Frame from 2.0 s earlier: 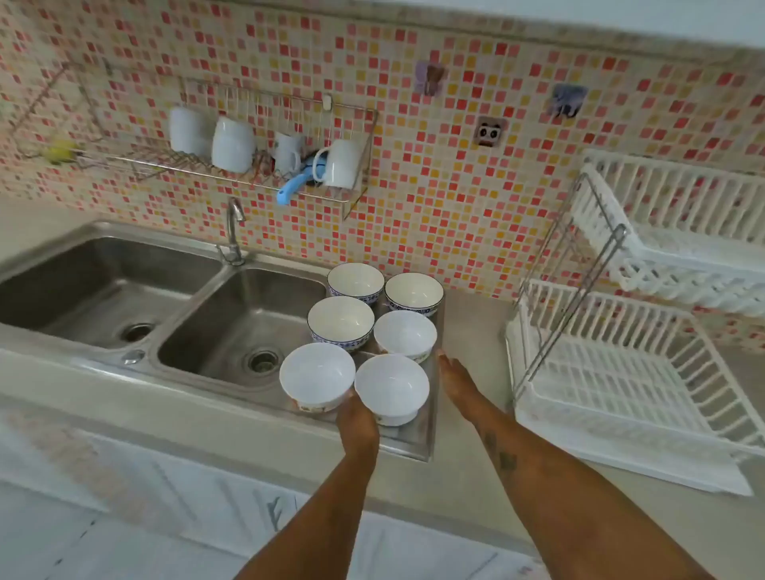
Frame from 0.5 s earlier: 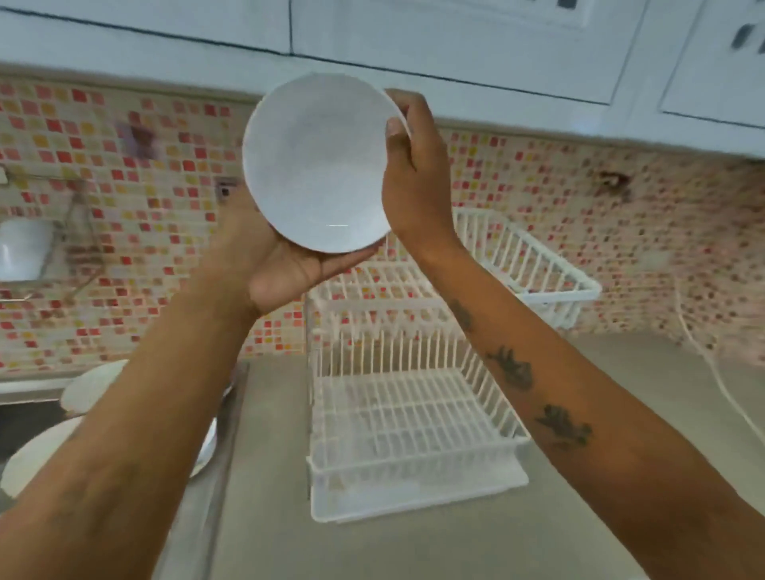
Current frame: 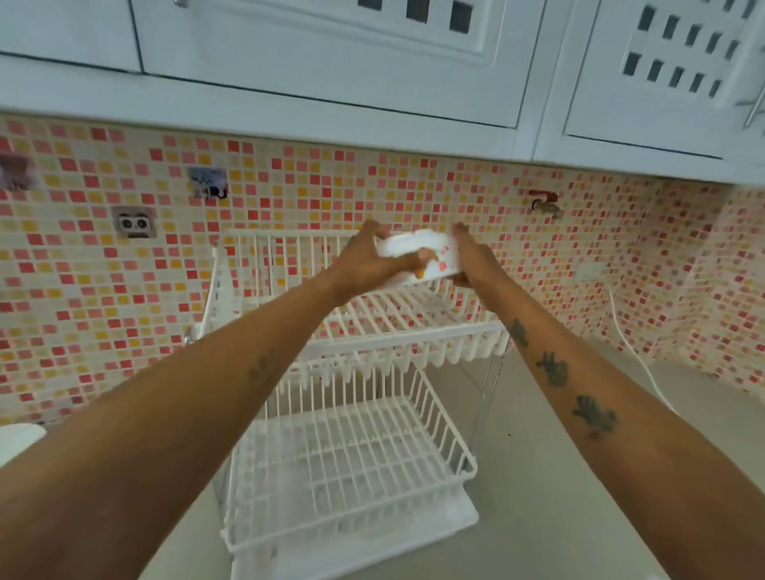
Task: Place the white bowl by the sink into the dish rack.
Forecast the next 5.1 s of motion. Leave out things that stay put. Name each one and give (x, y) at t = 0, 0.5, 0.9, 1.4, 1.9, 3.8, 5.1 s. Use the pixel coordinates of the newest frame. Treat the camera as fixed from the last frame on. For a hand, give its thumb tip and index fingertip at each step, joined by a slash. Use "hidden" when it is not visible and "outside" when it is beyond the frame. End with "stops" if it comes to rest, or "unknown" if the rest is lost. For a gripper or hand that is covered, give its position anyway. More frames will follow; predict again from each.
white bowl with orange print: (418, 256) (426, 302) (426, 300) hidden hidden (411, 322) (411, 322)
white bowl with colourful print: outside outside outside outside outside (393, 207) (426, 297)
left hand: (427, 255)/(394, 242) (426, 327)/(404, 280) (426, 306)/(398, 261) outside outside (379, 183)/(375, 216) (432, 284)/(411, 241)
right hand: (451, 219)/(433, 259) (438, 278)/(439, 292) (445, 269)/(447, 274) (44, 201)/(19, 190) outside (442, 189)/(437, 191) (442, 252)/(448, 263)

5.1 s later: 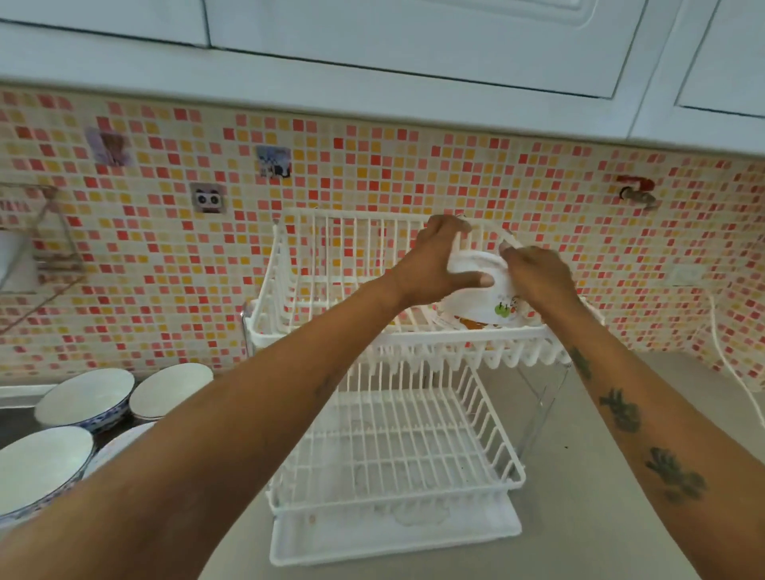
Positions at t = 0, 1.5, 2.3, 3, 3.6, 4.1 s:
white bowl with pink flower print: (117, 446) (124, 463) (41, 300) (431, 203) (491, 232) (482, 279)
left hand: (488, 277)/(469, 228) (69, 473)/(99, 462) outside (384, 190)/(415, 185) (470, 259)/(470, 196) (466, 303)/(477, 242)
right hand: (504, 242)/(510, 255) (168, 411)/(163, 428) (109, 271)/(121, 256) (505, 200)/(494, 163) (542, 196)/(505, 223) (503, 248)/(502, 259)

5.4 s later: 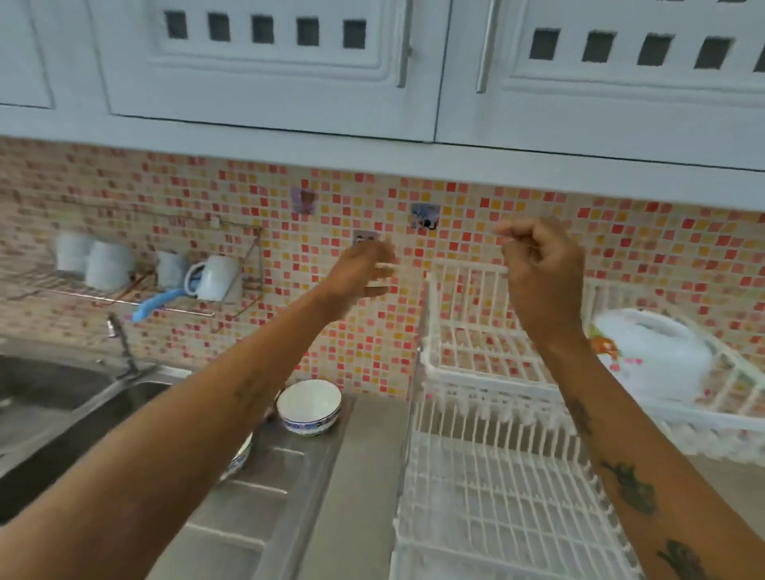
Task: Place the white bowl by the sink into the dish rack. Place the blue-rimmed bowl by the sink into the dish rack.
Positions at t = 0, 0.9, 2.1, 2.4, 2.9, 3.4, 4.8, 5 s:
blue-rimmed patterned bowl: (238, 457) (215, 449) (315, 253) (450, 252) (510, 292) (507, 338) (504, 357) (504, 357)
left hand: (390, 246)/(399, 254) (165, 421)/(170, 436) (265, 238)/(304, 236) (399, 213)/(440, 249) (511, 258)/(487, 277) (527, 343)/(494, 307) (261, 353)/(258, 383) (259, 388)/(249, 413)
right hand: (508, 235)/(490, 230) (228, 420)/(235, 416) (347, 216)/(328, 226) (502, 220)/(480, 220) (577, 257)/(531, 285) (523, 306)/(512, 319) (275, 331)/(282, 335) (303, 370)/(316, 383)

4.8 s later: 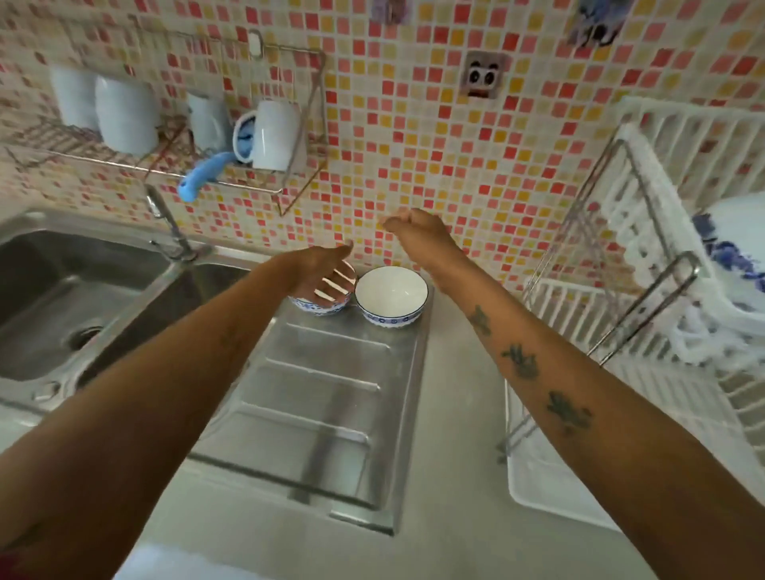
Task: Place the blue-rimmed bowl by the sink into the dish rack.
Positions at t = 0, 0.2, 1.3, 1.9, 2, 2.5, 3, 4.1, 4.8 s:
blue-rimmed patterned bowl: (391, 295) (391, 295) (395, 290) (437, 151) (503, 122) outside outside outside outside
left hand: (353, 244)/(353, 283) (346, 283)/(339, 311) (376, 295)/(369, 293) (392, 92)/(472, 148) (455, 63)/(549, 120) outside outside outside (486, 178)/(475, 210)
right hand: (380, 220)/(383, 223) (399, 264)/(410, 278) (410, 311)/(422, 292) (543, 162)/(532, 79) (645, 103)/(639, 32) outside outside outside (649, 45)/(614, 44)

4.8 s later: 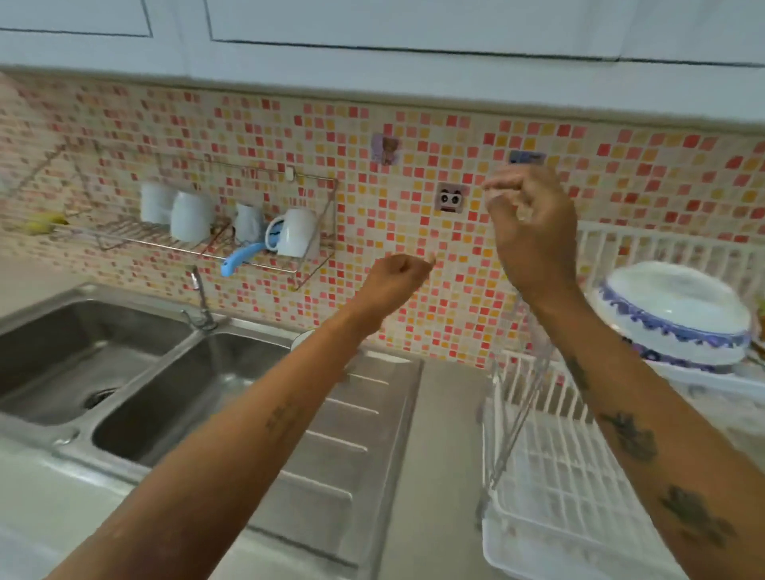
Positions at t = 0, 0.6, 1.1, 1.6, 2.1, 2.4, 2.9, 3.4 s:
blue-rimmed patterned bowl: (304, 341) (304, 341) (316, 351) (326, 343) (382, 271) (455, 242) (732, 237) (703, 279)
left hand: (433, 262)/(429, 283) (245, 340)/(253, 360) (294, 352)/(296, 353) (303, 345)/(306, 340) (356, 242)/(387, 258) (419, 201)/(466, 234) outside/(694, 190) outside/(682, 242)
right hand: (496, 194)/(483, 192) (333, 337)/(337, 341) (331, 358)/(342, 348) (343, 358)/(354, 340) (423, 282)/(422, 238) (511, 241)/(510, 201) outside/(756, 210) (755, 246)/(728, 253)

